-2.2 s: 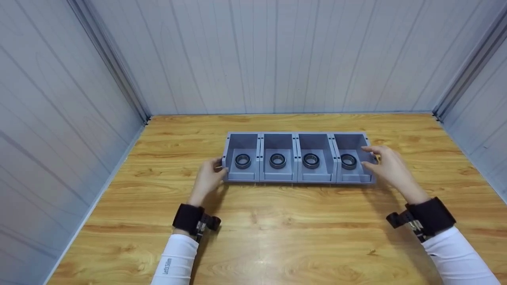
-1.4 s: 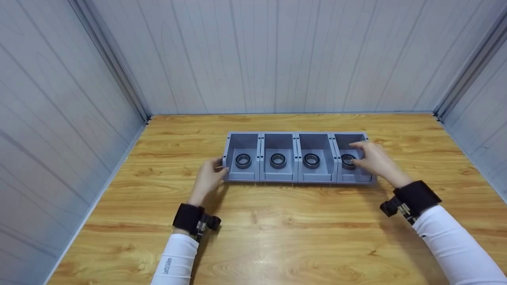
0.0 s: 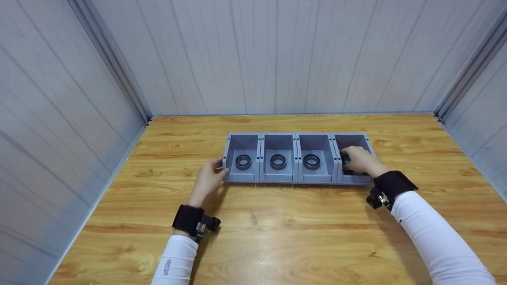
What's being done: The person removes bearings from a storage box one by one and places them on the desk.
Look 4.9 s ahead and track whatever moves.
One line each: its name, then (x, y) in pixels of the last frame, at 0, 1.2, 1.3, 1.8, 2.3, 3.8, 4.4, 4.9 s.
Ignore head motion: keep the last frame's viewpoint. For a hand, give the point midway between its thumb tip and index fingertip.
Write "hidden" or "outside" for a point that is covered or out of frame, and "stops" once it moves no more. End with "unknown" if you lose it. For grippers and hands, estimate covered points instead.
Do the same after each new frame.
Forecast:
black and silver ring bearing: (347, 162) (347, 161) (347, 161) (347, 160) (347, 157) (349, 153) (350, 151) (350, 148)

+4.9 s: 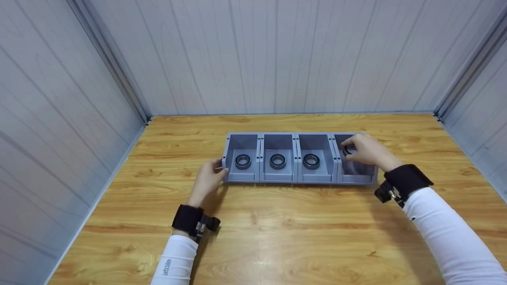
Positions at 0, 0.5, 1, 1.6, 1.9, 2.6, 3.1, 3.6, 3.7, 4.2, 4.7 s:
black and silver ring bearing: (350, 148) (350, 146) (350, 146) (351, 144) (353, 144) (356, 145) (359, 147) (362, 150) (362, 152) (364, 156) (365, 162)
right hand: (341, 150) (341, 148) (340, 147) (342, 146) (343, 145) (346, 147) (348, 149) (350, 153) (351, 154) (352, 158) (353, 162)

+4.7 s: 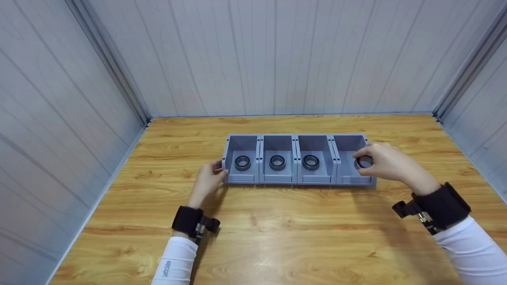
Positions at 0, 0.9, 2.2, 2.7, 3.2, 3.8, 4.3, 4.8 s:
black and silver ring bearing: (364, 162) (365, 174) (365, 191) (367, 199) (367, 206) (368, 213) (367, 218) (367, 221)
right hand: (352, 163) (354, 175) (354, 194) (355, 201) (355, 209) (356, 218) (356, 223) (356, 226)

